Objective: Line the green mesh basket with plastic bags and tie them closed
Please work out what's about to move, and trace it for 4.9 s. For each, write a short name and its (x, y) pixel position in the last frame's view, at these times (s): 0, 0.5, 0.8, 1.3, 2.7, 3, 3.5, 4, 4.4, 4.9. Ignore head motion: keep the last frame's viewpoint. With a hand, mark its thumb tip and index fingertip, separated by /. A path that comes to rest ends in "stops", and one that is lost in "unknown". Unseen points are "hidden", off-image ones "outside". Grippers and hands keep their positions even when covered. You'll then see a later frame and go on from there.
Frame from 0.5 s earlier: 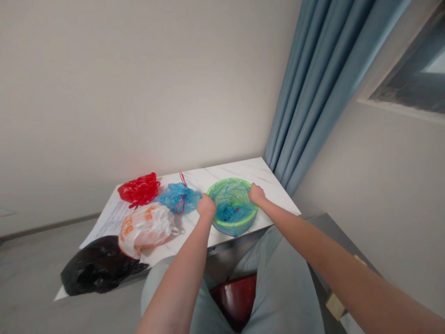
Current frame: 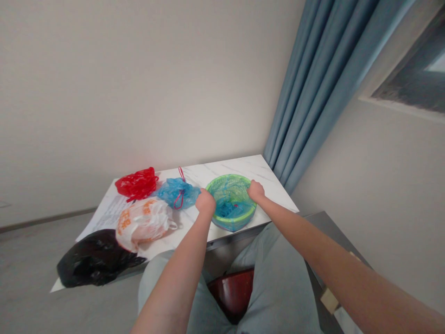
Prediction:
left hand: (205, 196)/(204, 193) (204, 196)/(205, 194) (205, 196)/(204, 194) (205, 197)/(204, 193) (207, 198)/(204, 193) (207, 198)/(205, 193) (212, 195)/(206, 192) (208, 203)/(213, 206) (210, 214)/(212, 215) (208, 213)/(207, 210)

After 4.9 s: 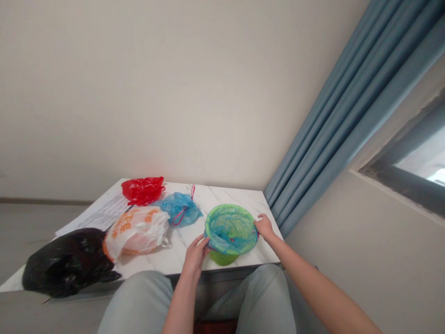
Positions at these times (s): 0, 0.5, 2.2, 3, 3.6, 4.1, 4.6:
green mesh basket: (232, 233) (227, 233) (228, 232) (225, 233) (231, 239) stops
left hand: (209, 238)/(207, 235) (204, 241)/(196, 232) (210, 247)/(208, 253) (205, 239)/(200, 239) (202, 241)/(198, 238) (209, 250)/(209, 249) (204, 245)/(204, 249)

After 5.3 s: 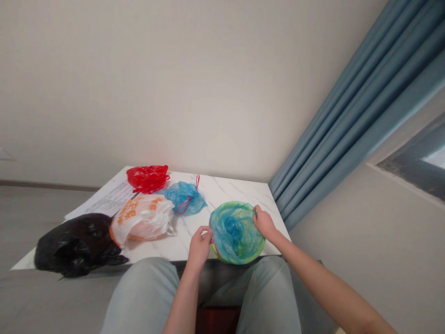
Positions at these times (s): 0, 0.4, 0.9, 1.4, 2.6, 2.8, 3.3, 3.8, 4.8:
left hand: (214, 230)/(212, 233) (214, 228)/(210, 219) (208, 242)/(209, 242) (222, 245)/(218, 245) (215, 240)/(218, 243) (213, 237)/(214, 239) (211, 239)/(210, 242) (217, 242)/(220, 246) (209, 224)/(210, 226)
right hand: (255, 216)/(253, 211) (259, 224)/(259, 218) (268, 209)/(265, 211) (249, 211)/(247, 214) (249, 209)/(248, 205) (246, 210)/(248, 203) (257, 227)/(258, 219) (251, 227)/(251, 232) (255, 217)/(256, 220)

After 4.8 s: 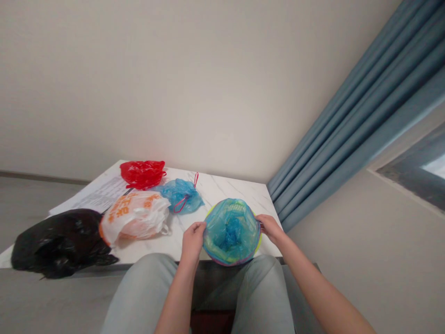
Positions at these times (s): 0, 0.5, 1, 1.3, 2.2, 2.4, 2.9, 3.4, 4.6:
blue plastic bag with red drawstring: (232, 232) (230, 227) (232, 224) (233, 226) (237, 222) (236, 221) (237, 234) (235, 231) (236, 230)
left hand: (207, 224)/(208, 227) (194, 216)/(195, 213) (207, 204)/(211, 206) (224, 200)/(223, 201) (213, 197)/(209, 188) (208, 199)/(206, 191) (200, 224)/(194, 234) (191, 220)/(192, 217) (195, 216)/(196, 207)
right hand: (255, 218)/(256, 222) (265, 207)/(269, 213) (258, 205)/(257, 208) (256, 195)/(256, 200) (270, 211)/(271, 210) (272, 211)/(273, 211) (290, 225)/(288, 224) (287, 233)/(287, 227) (283, 240)/(284, 233)

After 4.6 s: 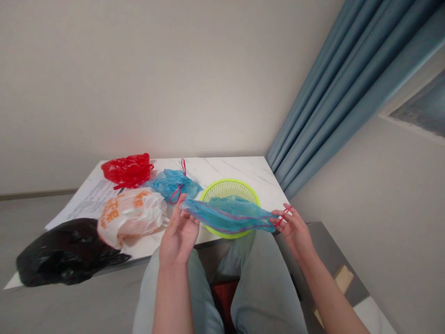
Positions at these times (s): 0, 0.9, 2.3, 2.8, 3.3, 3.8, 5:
blue plastic bag with red drawstring: (231, 214) (233, 217) (236, 217) (238, 213) (240, 215) (240, 219) (232, 216)
left hand: (182, 208)/(183, 198) (181, 213)/(176, 219) (199, 214)/(180, 193) (190, 208)/(188, 204) (189, 206)/(203, 222) (223, 215)/(230, 222) (248, 223)/(244, 223)
right hand: (284, 213)/(285, 205) (292, 211)/(288, 204) (294, 210)/(288, 202) (301, 205)/(303, 201) (294, 204)/(298, 208) (274, 200)/(272, 209) (247, 219)/(239, 225)

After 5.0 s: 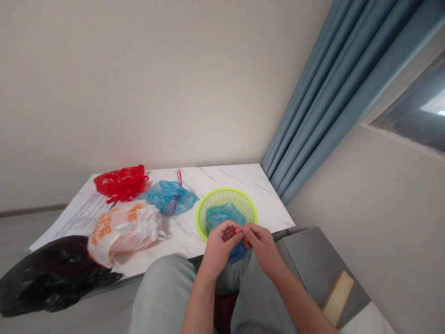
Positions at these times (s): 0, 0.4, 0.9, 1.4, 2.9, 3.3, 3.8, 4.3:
left hand: (245, 233)/(241, 233) (241, 233)/(236, 232) (240, 233)/(240, 231) (234, 228)/(238, 229) (234, 233)/(236, 241) (233, 232)/(235, 233) (189, 223)/(187, 222) (239, 234)/(238, 231)
right hand: (243, 229)/(235, 236) (242, 219)/(239, 226) (237, 222)/(245, 226) (243, 236)/(238, 239) (243, 237)/(235, 237) (243, 238)/(237, 240) (275, 227)/(271, 232) (251, 241)/(248, 248)

